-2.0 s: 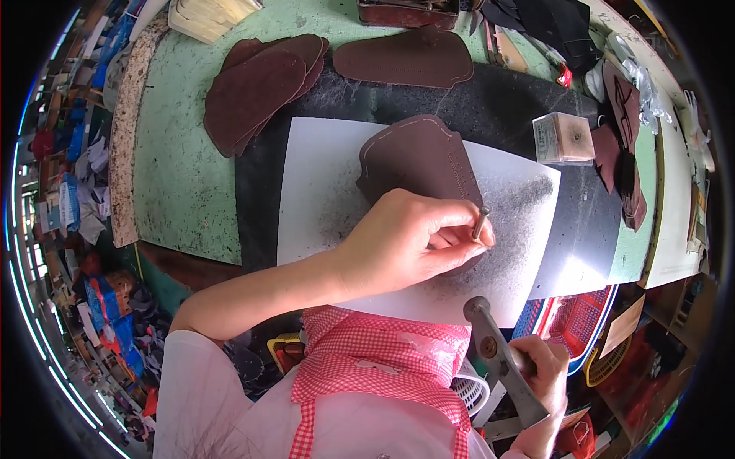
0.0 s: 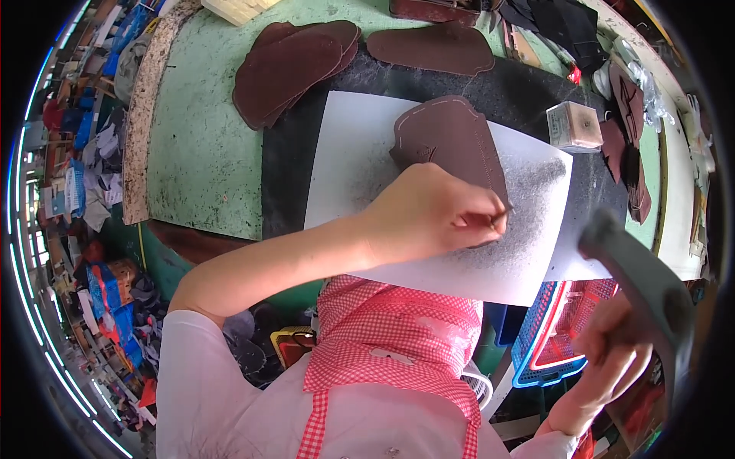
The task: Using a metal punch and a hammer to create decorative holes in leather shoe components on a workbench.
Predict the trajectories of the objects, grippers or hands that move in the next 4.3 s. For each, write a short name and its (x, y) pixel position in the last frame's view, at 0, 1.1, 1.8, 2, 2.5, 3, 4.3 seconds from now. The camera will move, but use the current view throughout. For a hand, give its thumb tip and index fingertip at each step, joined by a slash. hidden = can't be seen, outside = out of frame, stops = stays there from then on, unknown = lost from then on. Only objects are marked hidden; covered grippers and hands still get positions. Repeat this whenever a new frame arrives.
metal hole punch: (501, 216) (491, 204) (515, 199) (511, 195) (504, 198) (503, 237) (502, 212)
hammer with wooden handle: (652, 308) (629, 289) (586, 265) (594, 268) (595, 278) (588, 278) (662, 313)
left hand: (485, 236)/(492, 224) (482, 228)/(485, 223) (506, 228)/(512, 218) (501, 223)/(509, 214) (499, 224)/(506, 213) (490, 246)/(498, 231) (493, 238)/(497, 233)
right hand: (581, 328)/(572, 310) (619, 326)/(596, 305) (577, 302)/(574, 273) (581, 308)/(575, 284) (584, 314)/(577, 285) (567, 317)/(566, 286) (595, 380)/(597, 364)

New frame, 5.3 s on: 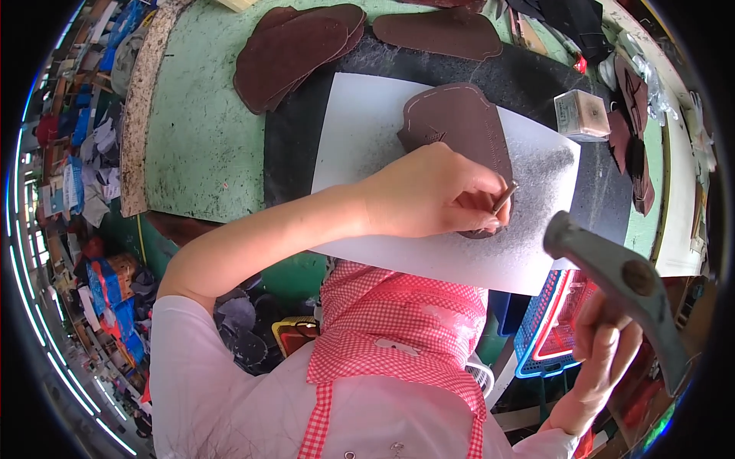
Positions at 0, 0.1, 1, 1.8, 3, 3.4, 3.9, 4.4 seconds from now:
metal hole punch: (504, 199) (500, 207) (454, 99) (541, 72) (522, 170) (519, 166) (517, 172) (522, 179)
hammer with wooden handle: (627, 287) (644, 298) (564, 201) (610, 206) (639, 250) (629, 229) (644, 228) (690, 262)
left hand: (490, 228)/(493, 219) (488, 231)/(491, 222) (465, 122)/(472, 113) (547, 92)/(550, 87) (517, 198)/(521, 188) (517, 195)/(521, 183) (507, 201)/(514, 189) (506, 202)/(512, 195)
right hand: (610, 327)/(592, 306) (621, 335)/(599, 311) (528, 233)/(553, 199) (589, 233)/(590, 220) (622, 295)/(632, 251) (617, 281)/(636, 232) (623, 280)/(638, 230) (633, 364)/(635, 328)

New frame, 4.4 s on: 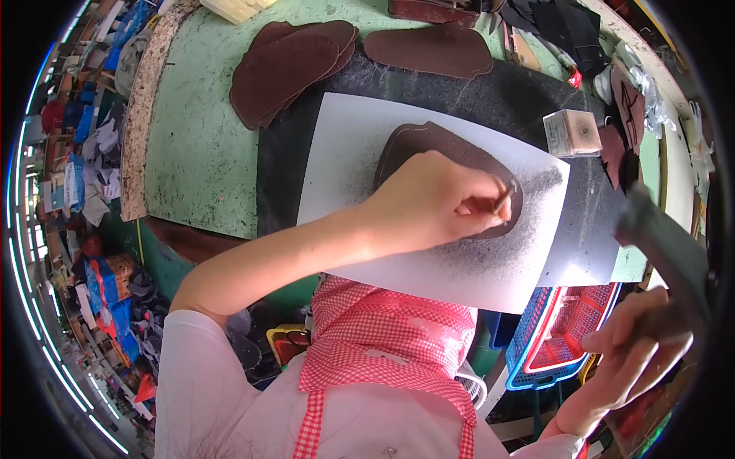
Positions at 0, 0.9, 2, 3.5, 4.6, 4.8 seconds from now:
metal hole punch: (504, 199) (490, 224) (476, 216) (449, 192) (441, 189) (440, 196)
hammer with wooden handle: (678, 281) (584, 245) (594, 238) (591, 215) (565, 205) (680, 257)
left hand: (488, 221)/(494, 213) (471, 229)/(474, 219) (461, 225)/(463, 215) (434, 217)/(437, 205) (414, 213)/(418, 202) (421, 221)/(433, 208)
right hand: (613, 383)/(616, 347) (578, 296)/(594, 233) (568, 309)/(592, 254) (578, 286)/(575, 226) (550, 279)/(581, 201) (572, 334)/(561, 295)

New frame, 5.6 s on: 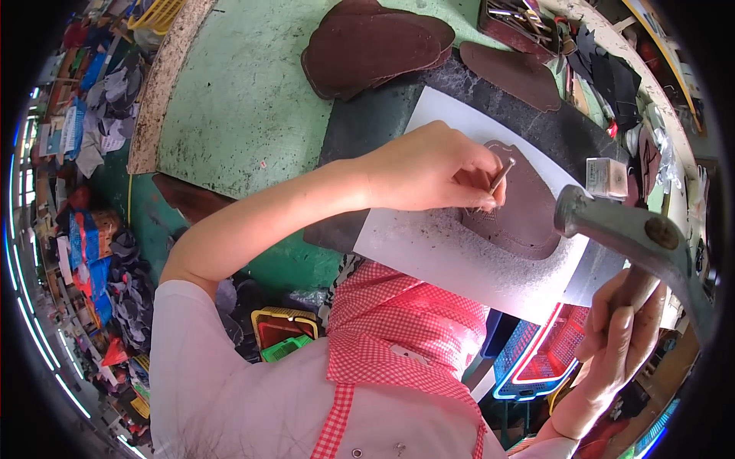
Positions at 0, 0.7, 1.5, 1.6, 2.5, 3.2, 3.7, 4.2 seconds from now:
metal hole punch: (500, 178) (483, 169) (636, 164) (636, 166) (568, 243) (563, 251) (558, 234) (551, 230)
hammer with wooden handle: (647, 247) (598, 247) (585, 294) (577, 301) (666, 335) (666, 329) (639, 304) (640, 302)
left hand: (484, 205)/(487, 196) (481, 192)/(482, 188) (631, 176)/(630, 169) (631, 190)/(631, 184) (553, 256)/(561, 242) (545, 258)/(554, 248) (544, 253)/(551, 244) (543, 251)/(545, 242)
right hand: (624, 305)/(629, 250) (585, 302)/(599, 255) (573, 325)/(588, 298) (562, 329)/(571, 303) (598, 366)/(593, 353) (610, 357)/(619, 333) (621, 333)/(621, 303) (626, 332)/(607, 333)

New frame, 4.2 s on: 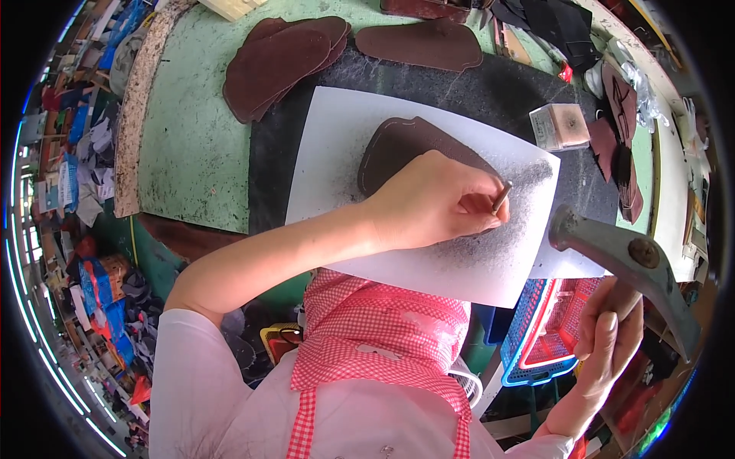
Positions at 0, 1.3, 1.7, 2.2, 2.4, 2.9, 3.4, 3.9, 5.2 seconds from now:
metal hole punch: (501, 199) (484, 205) (488, 203) (486, 221) (475, 199) (470, 210) (463, 224) (452, 224) (432, 189)
hammer with wooden handle: (633, 267) (614, 263) (671, 277) (668, 312) (642, 274) (680, 297) (655, 311) (563, 242) (687, 240)
left hand: (494, 224)/(496, 214) (475, 234)/(477, 223) (471, 227)/(472, 216) (469, 234)/(472, 224) (463, 227)/(468, 217) (455, 234)/(463, 221) (441, 232)/(444, 222) (434, 231)/(437, 220) (415, 219)/(421, 208)
right hand: (616, 311)/(596, 311) (587, 314)/(581, 303) (610, 320)/(594, 315) (582, 353)/(568, 337) (600, 325)/(578, 312) (557, 388)/(571, 391) (554, 336)/(551, 336) (544, 297)/(541, 291) (619, 317)/(597, 320)

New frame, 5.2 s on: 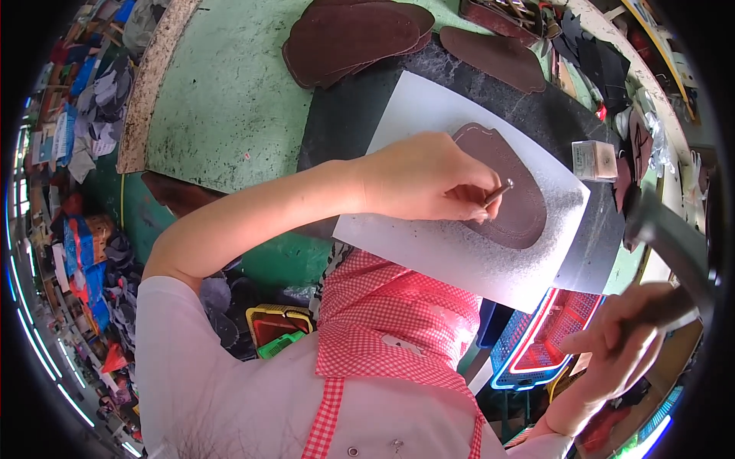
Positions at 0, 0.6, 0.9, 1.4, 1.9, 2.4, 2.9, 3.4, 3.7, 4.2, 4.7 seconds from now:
metal hole punch: (496, 195) (483, 226) (491, 204) (476, 213) (481, 197) (480, 196) (501, 189) (324, 33) (357, 44) (369, 60) (625, 143)
hammer with wooden handle: (683, 264) (584, 236) (666, 279) (578, 223) (582, 227) (665, 296) (542, 254) (513, 62) (522, 58) (519, 129) (591, 269)
brown leather shoe piece: (502, 184) (502, 184) (502, 184) (502, 184) (502, 184) (502, 184) (504, 214) (361, 36) stops
brown leather shoe piece: (494, 59) (494, 59) (494, 59) (494, 59) (494, 59) (494, 59) (494, 59) (494, 59) (484, 55) (498, 114) (507, 184)
left hand: (478, 219)/(483, 210) (466, 219)/(472, 209) (469, 221)/(472, 212) (452, 208)/(456, 198) (453, 202)/(457, 196) (457, 214)/(464, 199) (498, 215)/(501, 211) (336, 50)/(337, 45) (369, 61)/(373, 53) (390, 77)/(397, 66) (614, 154)/(614, 146)
right hand: (636, 312)/(616, 318) (558, 295)/(551, 267) (568, 299)/(566, 281) (555, 283)/(547, 262) (563, 281)/(552, 259) (561, 337)/(564, 328) (534, 281)/(532, 244) (532, 104)/(539, 69) (541, 86)/(540, 68) (558, 146)/(561, 145) (571, 290)/(577, 271)

